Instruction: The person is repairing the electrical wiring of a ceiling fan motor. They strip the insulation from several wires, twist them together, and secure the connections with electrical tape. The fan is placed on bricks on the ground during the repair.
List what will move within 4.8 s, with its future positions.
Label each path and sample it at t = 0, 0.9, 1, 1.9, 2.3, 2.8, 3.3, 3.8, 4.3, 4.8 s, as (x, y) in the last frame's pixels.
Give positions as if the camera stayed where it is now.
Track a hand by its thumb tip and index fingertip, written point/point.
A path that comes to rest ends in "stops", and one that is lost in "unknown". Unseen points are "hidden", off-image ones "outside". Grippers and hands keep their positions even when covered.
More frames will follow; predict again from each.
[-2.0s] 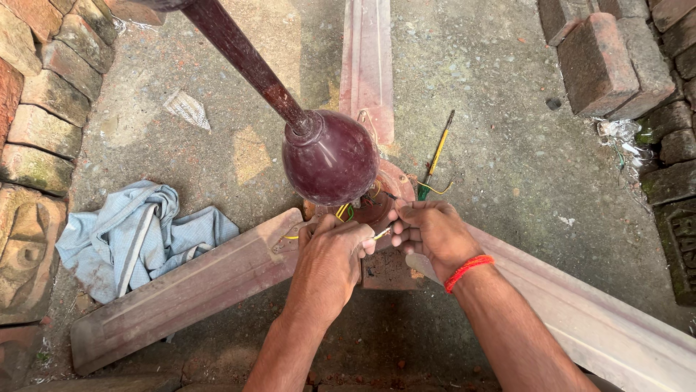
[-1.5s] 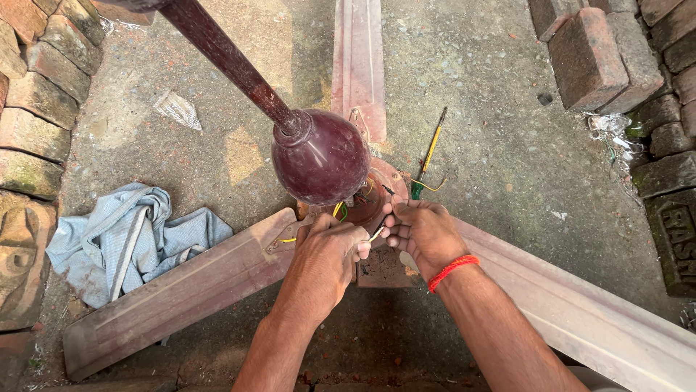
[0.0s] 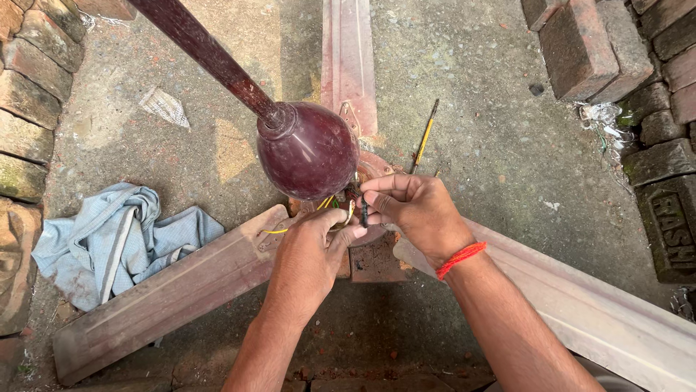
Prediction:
black electrical tape piece: (364, 213) (362, 220) (368, 224) hidden hidden hidden hidden hidden hidden (500, 130)
yellow fan wire: (329, 201) (343, 209) (343, 209) (345, 213) (345, 212) (345, 211) (352, 204) (330, 206) (348, 205) (338, 204)
left hand: (362, 229)/(352, 222) (346, 223)/(347, 208) (345, 223)/(344, 207) (347, 223)/(349, 213) (347, 223)/(347, 208) (347, 224)/(348, 210) (352, 220)/(352, 207) (347, 225)/(347, 210) (347, 222)/(347, 205) (341, 231)/(341, 220)
right hand: (373, 201)/(362, 189) (366, 227)/(369, 224) (364, 232)/(373, 233) (385, 201)/(392, 216) (402, 198)/(392, 192) (414, 192)/(412, 163) (362, 178)/(361, 163) (354, 184)/(341, 158) (390, 140)/(390, 120) (499, 135)/(504, 119)

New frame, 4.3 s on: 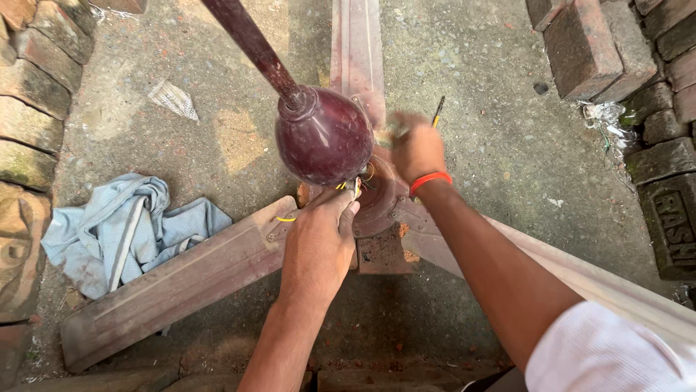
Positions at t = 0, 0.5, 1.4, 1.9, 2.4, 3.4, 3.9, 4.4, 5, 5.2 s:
black electrical tape piece: hidden (495, 120) (409, 161) (429, 106) (395, 128) stops
short white wire: (358, 188) (347, 199) (350, 203) (351, 204) (354, 226) (364, 207) (367, 208) (368, 207) (363, 210) (363, 216)
yellow fan wire: (355, 192) (345, 191) (344, 191) (348, 194) (339, 213) (347, 195) (346, 196) (345, 197) (366, 212) (365, 215)
left hand: (354, 208)/(353, 192) (348, 217)/(347, 208) (348, 218)/(345, 205) (349, 221)/(345, 207) (359, 257)/(350, 226) (351, 231)/(360, 221) (350, 236)/(365, 207) (360, 226)/(370, 202) (366, 224)/(363, 202) (361, 224)/(361, 204)
right hand: (392, 133)/(392, 114) (498, 126)/(503, 111) (423, 167)/(413, 161) (435, 157)/(445, 118) (361, 238)/(356, 225) (373, 212)/(361, 200) (377, 211)/(365, 203) (378, 212)/(368, 202) (380, 213)/(367, 203) (381, 212)/(370, 207)

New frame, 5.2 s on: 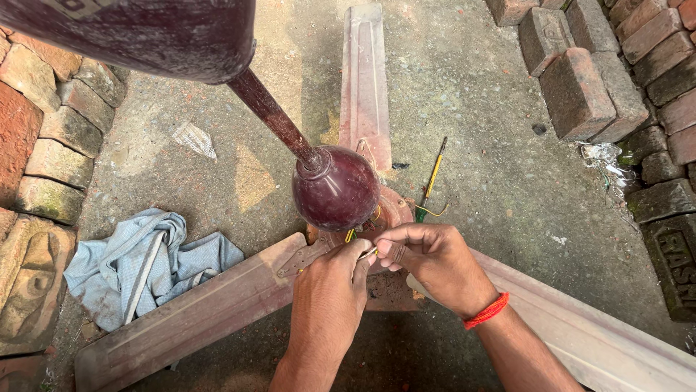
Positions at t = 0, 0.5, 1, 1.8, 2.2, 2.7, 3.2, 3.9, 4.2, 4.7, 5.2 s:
short white wire: (368, 254) (372, 248) (383, 246) hidden hidden hidden hidden hidden hidden hidden hidden
yellow fan wire: (370, 253) (374, 254) (370, 253) (351, 230) (359, 243) (369, 242) (358, 246) (363, 238) (366, 239) (370, 241) (372, 247)
left hand: (366, 263)/(366, 241) (363, 267)/(365, 243) (367, 267)/(361, 230) (369, 253)/(362, 242) (364, 252)/(360, 251) (383, 249)/(371, 249) (373, 253)/(365, 229) (357, 261)/(368, 238) (365, 257)/(376, 235) (350, 262)/(370, 247) (349, 271)/(361, 245)
right hand: (385, 250)/(375, 244) (394, 241)/(382, 240) (410, 226)/(397, 227) (438, 201)/(467, 163) (373, 262)/(365, 245) (376, 256)/(372, 236) (378, 248)/(375, 236) (380, 259)/(378, 247) (383, 261)/(382, 250) (454, 220)/(449, 218) (388, 270)/(375, 238)

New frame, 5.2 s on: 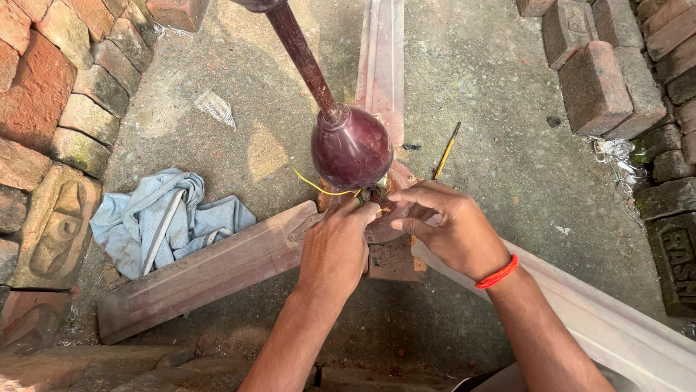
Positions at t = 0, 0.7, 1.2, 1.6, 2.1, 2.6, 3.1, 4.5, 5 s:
left hand: (361, 230)/(374, 208) (366, 230)/(376, 220) (371, 228)/(382, 214) (369, 232)/(382, 214) (363, 228)/(374, 221) (363, 225)/(374, 213) (368, 225)/(382, 200) (365, 226)/(376, 201) (370, 224)/(378, 185)
right hand: (398, 228)/(388, 197) (399, 212)/(396, 205) (399, 204)/(404, 215) (412, 199)/(418, 227) (393, 219)/(387, 201) (401, 214)/(392, 205) (406, 207)/(409, 220) (396, 206)/(394, 225) (405, 200)/(400, 222)

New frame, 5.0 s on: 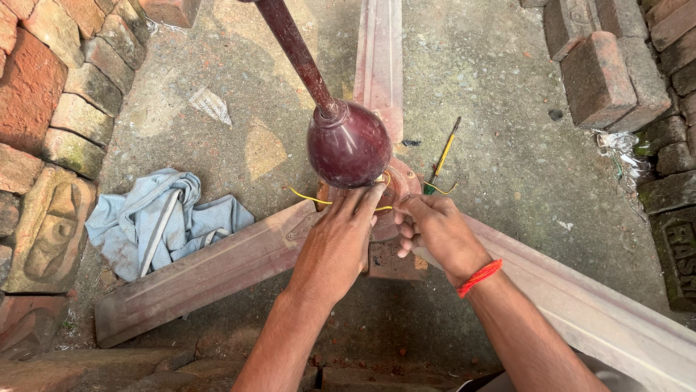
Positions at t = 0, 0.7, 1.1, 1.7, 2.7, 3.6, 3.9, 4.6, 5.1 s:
yellow fan wire: (384, 209) (377, 212) (378, 215) (373, 217) (377, 212) (371, 208) (373, 205) (372, 195) (369, 212)
yellow fan wire: (313, 199) (313, 199) (328, 203) (345, 227) (392, 237) (372, 202) (378, 191) (389, 173) (390, 175)
left hand: (368, 226)/(376, 186) (340, 246)/(336, 196) (321, 242)/(318, 196) (305, 229)/(302, 232) (356, 248)/(341, 259) (357, 235)/(353, 235) (362, 237)/(357, 217) (363, 226)/(377, 203) (376, 232)/(371, 206)
right hand: (404, 201)/(400, 224) (410, 196)/(408, 218) (405, 201)/(406, 224) (398, 204)/(393, 227) (358, 260)/(352, 235) (366, 245)/(357, 231) (368, 240)/(361, 224) (370, 231)/(364, 222) (378, 236)/(367, 221)

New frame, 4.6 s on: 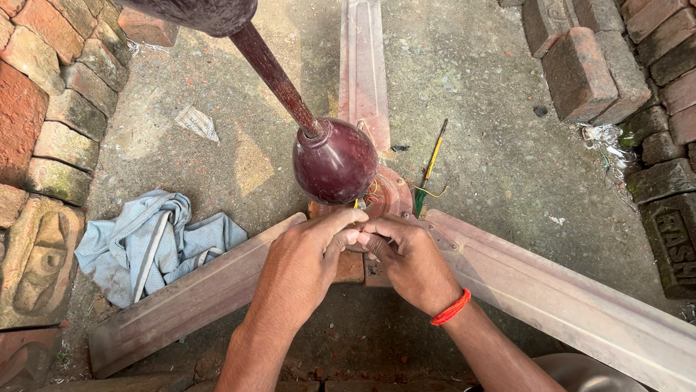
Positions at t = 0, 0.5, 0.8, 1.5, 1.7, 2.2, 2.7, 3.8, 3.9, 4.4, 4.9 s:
yellow fan wire: (358, 205) (356, 222) (360, 216) (356, 206) (359, 216) (360, 215) (359, 213) (358, 212) (359, 211) (359, 212) (370, 221)
yellow fan wire: (355, 205) (355, 205) (354, 209) (353, 206) (353, 211) (353, 209) (353, 209) (353, 206) (354, 205) (355, 205) (341, 219)
left hand: (350, 238)/(362, 214) (363, 244)/(357, 218) (351, 235)/(354, 230) (344, 239)/(356, 231) (331, 233)/(347, 228) (361, 234)/(350, 235) (358, 231)/(350, 233) (364, 230)/(354, 222) (367, 231)/(353, 227) (353, 236)/(356, 230) (325, 221)/(327, 204)
right hand: (359, 241)/(352, 232) (366, 246)/(355, 232) (360, 245)/(351, 233) (356, 248)/(344, 234) (358, 251)/(346, 237) (364, 247)/(353, 235) (367, 239)/(357, 225) (365, 240)/(359, 234) (367, 242)/(359, 233) (359, 240)/(350, 226) (383, 212)/(371, 207)

